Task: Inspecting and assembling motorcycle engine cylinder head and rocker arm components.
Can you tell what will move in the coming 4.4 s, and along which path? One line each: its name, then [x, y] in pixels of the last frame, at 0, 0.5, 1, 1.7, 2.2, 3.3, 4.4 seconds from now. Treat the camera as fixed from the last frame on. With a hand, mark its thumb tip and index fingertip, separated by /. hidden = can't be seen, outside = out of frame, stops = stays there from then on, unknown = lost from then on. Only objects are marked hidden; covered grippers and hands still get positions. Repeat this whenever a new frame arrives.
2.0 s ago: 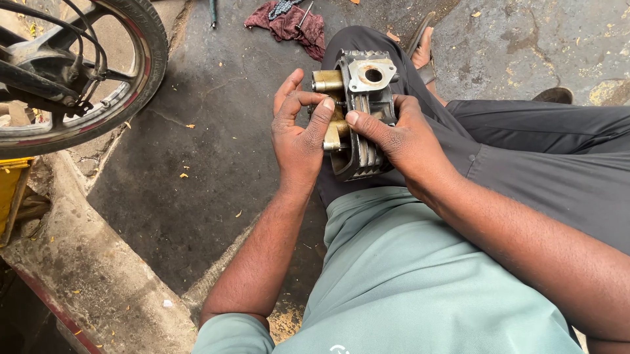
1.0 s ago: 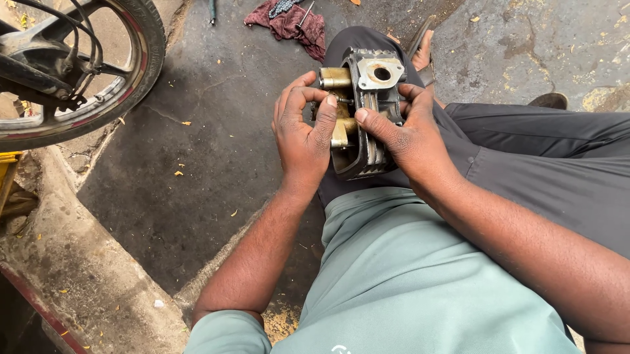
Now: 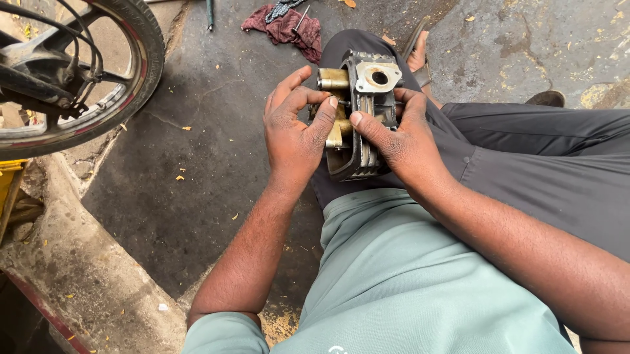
motorcycle cylinder head with rocker arms: [358, 115] [360, 115] [362, 114] [357, 118] [357, 117] [364, 117] [358, 128]
left hand: [334, 105]/[325, 103] [335, 100]/[326, 99] [335, 98]/[328, 99] [328, 109]/[321, 108] [335, 109]/[326, 108] [337, 110]/[328, 107] [331, 133]/[322, 128]
right hand: [359, 118]/[395, 93] [364, 114]/[395, 92] [367, 112]/[393, 91] [358, 122]/[388, 94] [360, 122]/[393, 93] [370, 121]/[396, 93] [364, 144]/[393, 98]

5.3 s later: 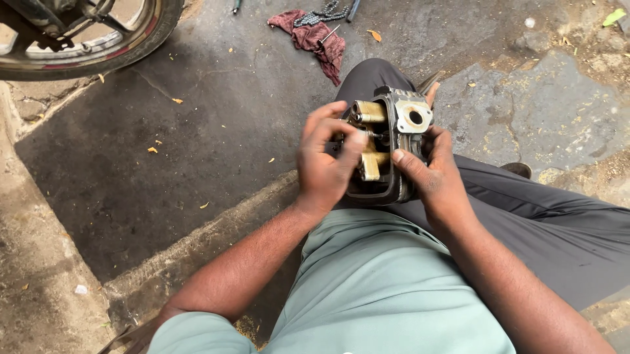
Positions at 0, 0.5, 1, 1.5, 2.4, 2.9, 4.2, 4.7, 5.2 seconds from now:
motorcycle cylinder head with rocker arms: [389, 145] [390, 151] [407, 161] [426, 167] [387, 163] [388, 146] [392, 147] [394, 152] [399, 155]
steel engine valve: [330, 34] [330, 34] [330, 34] [330, 34] [330, 34] [330, 34] [334, 109] [359, 137] [360, 138]
left hand: [362, 136]/[352, 130] [389, 125]/[397, 101] [398, 177]/[411, 109] [415, 193]/[423, 130] [322, 42]/[316, 55] [320, 44]/[310, 35] [347, 103]/[352, 108] [369, 140]/[372, 147] [371, 142]/[372, 150]
right hand: [400, 154]/[418, 126] [414, 161]/[400, 118] [426, 184]/[416, 123] [440, 183]/[451, 117] [407, 147]/[411, 106] [416, 140]/[419, 101] [428, 142]/[434, 104] [429, 159]/[439, 114] [431, 169]/[444, 117]

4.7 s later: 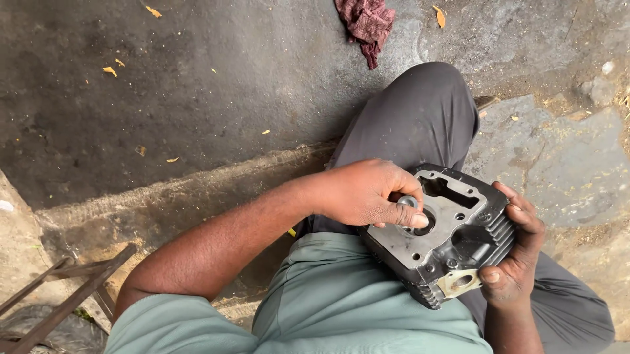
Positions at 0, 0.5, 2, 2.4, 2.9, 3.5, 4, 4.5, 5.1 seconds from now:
motorcycle cylinder head with rocker arms: [440, 232] [442, 234] [449, 221] [454, 203] [433, 177] [444, 198] [443, 188] [451, 190] [438, 181]
left hand: [424, 225]/[415, 214] [426, 229]/[414, 218] [420, 216]/[428, 189] [421, 258]/[421, 161] [398, 187]/[394, 153] [445, 244]/[453, 148] [438, 229]/[432, 162] [451, 228]/[437, 161] [426, 211]/[428, 154]
right hand: [486, 274]/[510, 209] [480, 281]/[512, 212] [491, 239]/[511, 174] [489, 175]/[506, 137] [510, 208]/[529, 162] [474, 213]/[515, 172] [475, 209]/[511, 170] [487, 210]/[524, 171] [439, 239]/[511, 201]

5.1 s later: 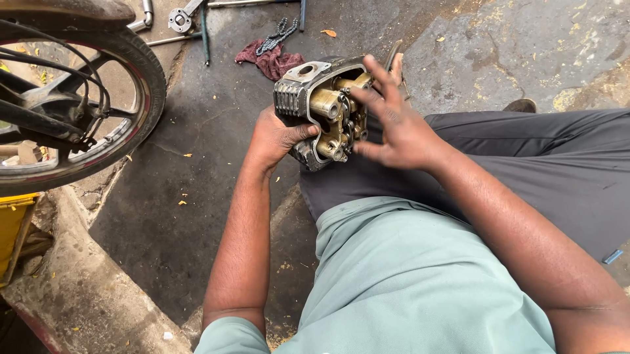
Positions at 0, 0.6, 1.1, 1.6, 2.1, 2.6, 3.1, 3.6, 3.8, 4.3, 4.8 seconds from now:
left hand: [320, 131]/[311, 103] [311, 122]/[306, 97] [307, 125]/[303, 98] [306, 121]/[304, 94] [301, 119]/[301, 92] [303, 114]/[303, 90] [305, 115]/[304, 91] stops
right hand: [356, 145]/[351, 86] [348, 156]/[345, 84] [342, 123]/[333, 84] [339, 89]/[339, 79] [335, 117]/[332, 76] [338, 153]/[335, 68] [339, 156]/[337, 71] [340, 157]/[341, 66] [340, 158]/[337, 75] [340, 158]/[341, 75] [340, 161]/[346, 75]

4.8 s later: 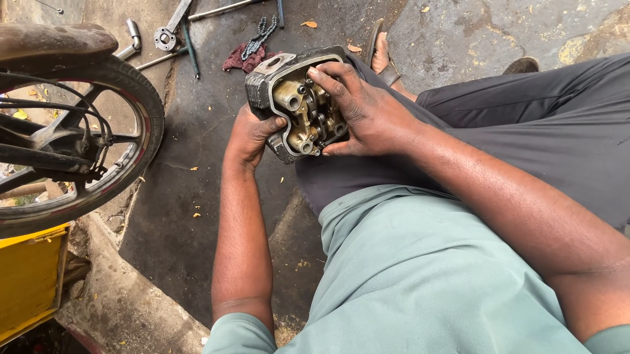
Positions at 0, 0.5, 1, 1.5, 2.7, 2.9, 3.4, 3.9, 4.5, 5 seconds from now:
right hand: [327, 157]/[313, 70] [329, 154]/[300, 73] [321, 153]/[307, 75] [329, 153]/[305, 76] [343, 103]/[337, 81] [345, 91]/[341, 80] [339, 102]/[336, 92] [339, 104]/[333, 89] [337, 106]/[333, 92] [337, 114]/[329, 92]

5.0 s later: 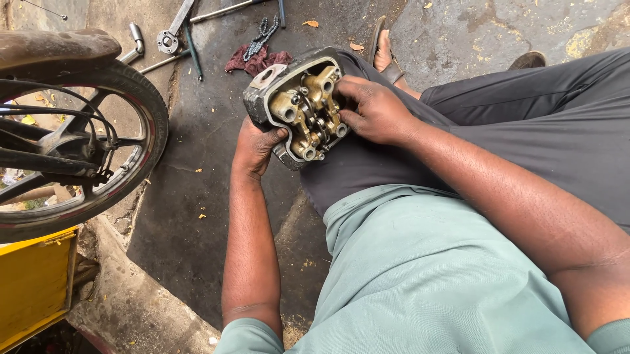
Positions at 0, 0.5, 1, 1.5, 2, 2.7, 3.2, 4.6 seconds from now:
left hand: [286, 129]/[280, 99] [269, 107]/[280, 89] [276, 103]/[277, 82] [282, 108]/[276, 83] [288, 109]/[276, 78] stops
right hand: [339, 114]/[331, 92] [336, 108]/[332, 96] [340, 109]/[342, 84] [338, 102]/[337, 89] [344, 107]/[343, 87] [343, 106]/[341, 91] [344, 110]/[345, 84] [343, 104]/[339, 93]

